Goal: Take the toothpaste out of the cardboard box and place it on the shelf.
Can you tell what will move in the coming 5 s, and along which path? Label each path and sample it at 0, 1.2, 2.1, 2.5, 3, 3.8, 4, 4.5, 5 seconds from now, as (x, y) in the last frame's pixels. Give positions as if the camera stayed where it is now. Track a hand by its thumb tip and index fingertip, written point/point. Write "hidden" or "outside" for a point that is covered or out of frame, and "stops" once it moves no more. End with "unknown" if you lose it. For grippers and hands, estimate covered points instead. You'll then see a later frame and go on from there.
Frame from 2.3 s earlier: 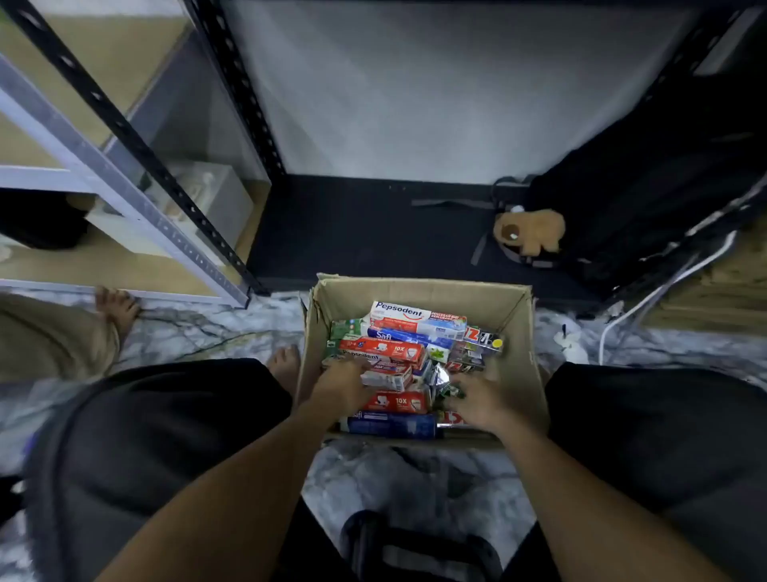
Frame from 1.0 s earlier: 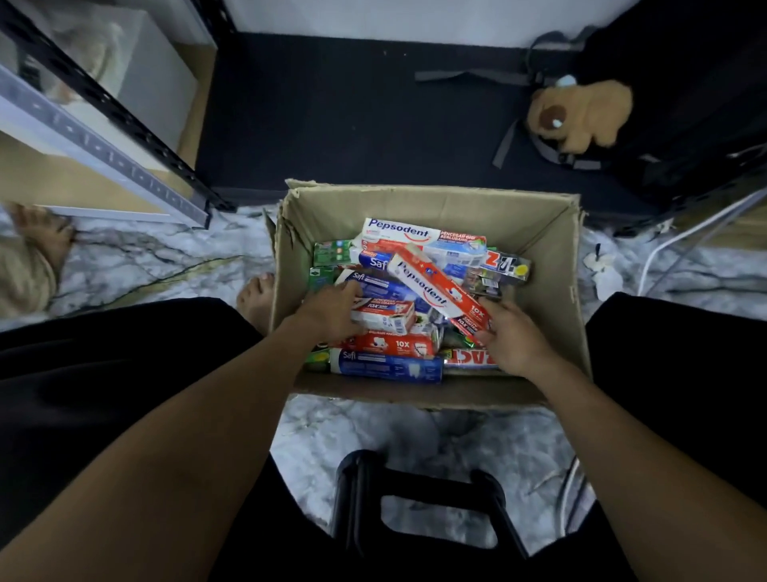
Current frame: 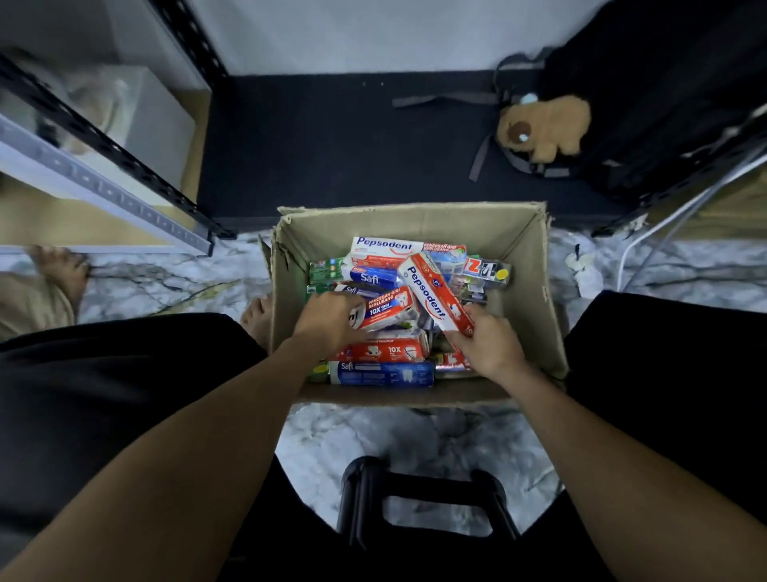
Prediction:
red and white Pepsodent toothpaste box: (435, 295) hidden outside outside outside outside stops
red and white Pepsodent toothpaste box: (382, 310) hidden outside outside outside outside stops
blue Safi toothpaste box: (374, 277) (374, 277) (374, 277) (374, 277) (374, 277) (374, 277) (374, 277) (374, 277) (394, 281)

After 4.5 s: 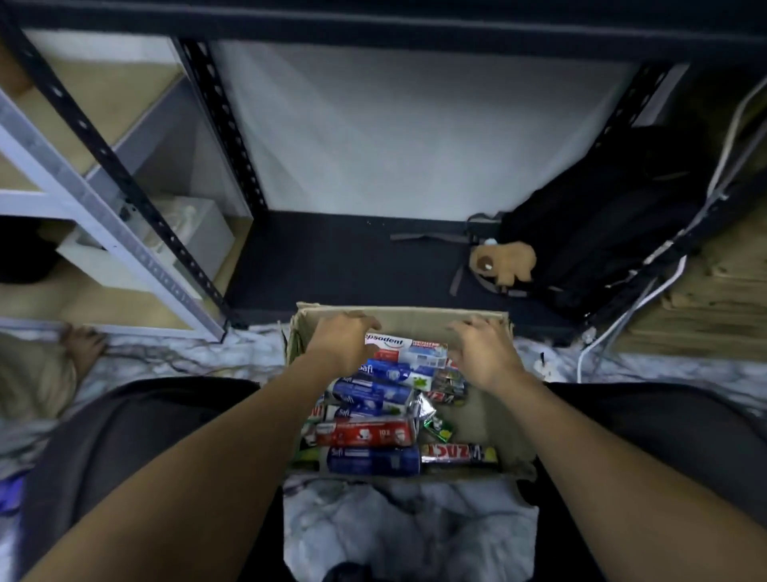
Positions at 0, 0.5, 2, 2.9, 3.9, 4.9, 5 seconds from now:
blue Safi toothpaste box: (395, 374) (385, 360) (407, 364) (365, 192) outside outside outside
white, red and pale blue Pepsodent box: (405, 350) (385, 338) (461, 365) (511, 177) outside outside outside
left hand: (379, 344)/(380, 323) (362, 366)/(364, 348) (389, 380)/(388, 354) (335, 224)/(332, 173) outside outside outside
right hand: (449, 350)/(448, 324) (405, 356)/(409, 335) (460, 395)/(475, 389) (518, 221)/(525, 181) outside outside outside

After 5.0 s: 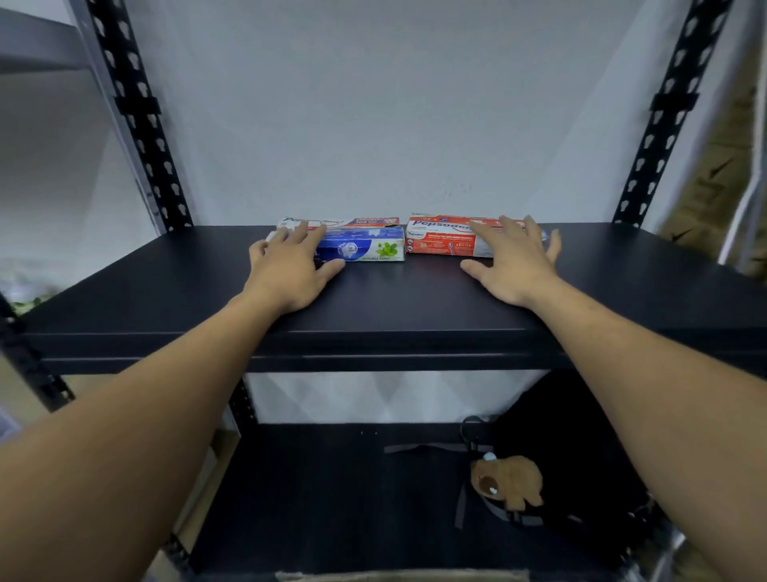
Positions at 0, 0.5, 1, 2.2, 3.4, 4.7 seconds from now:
left hand: (340, 254)/(321, 220) (391, 344)/(359, 309) (409, 577)/(384, 532) outside outside outside
right hand: (463, 257)/(474, 220) (459, 350)/(462, 308) outside/(451, 521) outside outside outside

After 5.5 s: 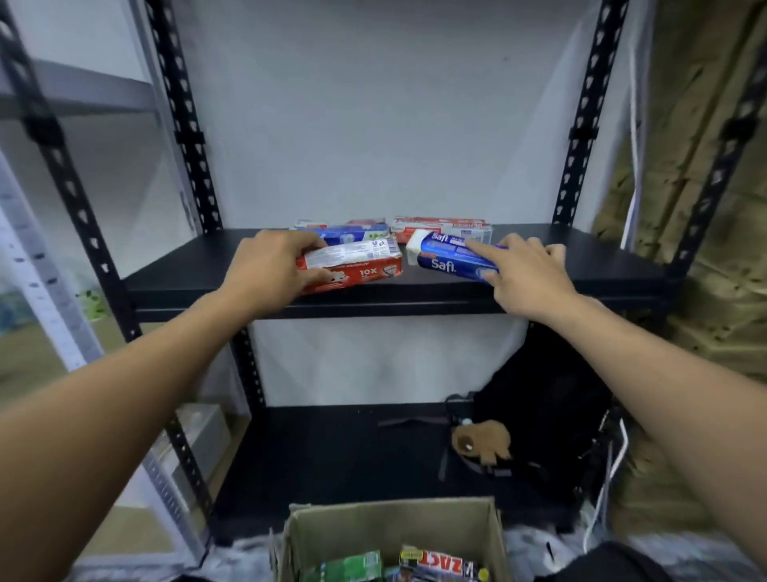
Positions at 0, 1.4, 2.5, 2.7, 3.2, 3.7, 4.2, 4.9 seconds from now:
red 10X Pepsodent toothpaste box: (348, 264) (343, 247) (336, 235) stops
blue Safi toothpaste box: (457, 256) (454, 238) stops
left hand: (334, 271)/(324, 250) (339, 240)/(341, 222) (389, 433)/(380, 408) (386, 509)/(379, 482) outside outside outside outside
right hand: (487, 266)/(471, 234) (453, 241)/(457, 220) (434, 430)/(438, 410) (436, 507)/(438, 482) outside outside outside outside/(443, 558)

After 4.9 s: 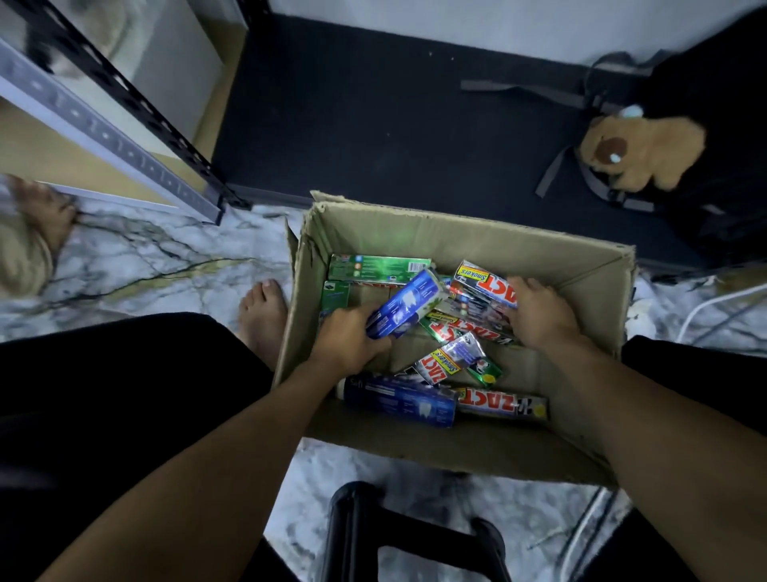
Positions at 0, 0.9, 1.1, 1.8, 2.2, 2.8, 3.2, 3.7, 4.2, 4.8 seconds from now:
blue Safi toothpaste box: (399, 307) (515, 70) hidden hidden hidden hidden hidden hidden hidden hidden
silver Zact Smokers toothpaste box: (497, 288) outside hidden hidden hidden hidden hidden hidden hidden hidden
left hand: (391, 337)/(382, 304) (487, 156)/outside unknown
right hand: (508, 311)/(510, 284) outside unknown

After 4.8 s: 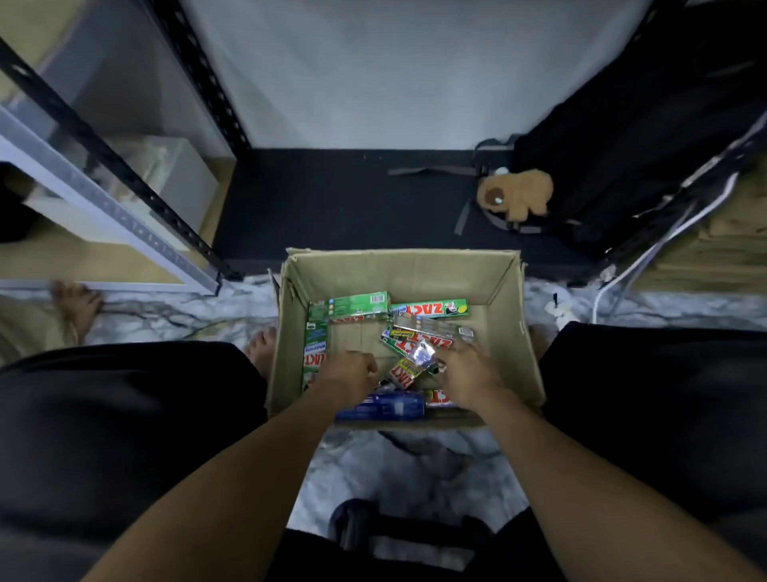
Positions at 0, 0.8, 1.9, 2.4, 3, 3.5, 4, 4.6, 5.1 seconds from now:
silver Zact Smokers toothpaste box: (410, 366) (411, 359) (395, 330) (394, 258) outside outside outside outside outside
silver Zact Smokers toothpaste box: (431, 332) (426, 330) (442, 344) (457, 276) outside outside outside outside outside
left hand: (377, 379)/(375, 369) (416, 379)/(401, 351) (397, 354)/(386, 339) (387, 291)/(371, 259) outside outside outside outside outside
right hand: (435, 376)/(430, 354) (445, 346)/(442, 321) (447, 363)/(460, 354) (459, 300)/(479, 293) outside outside outside outside outside

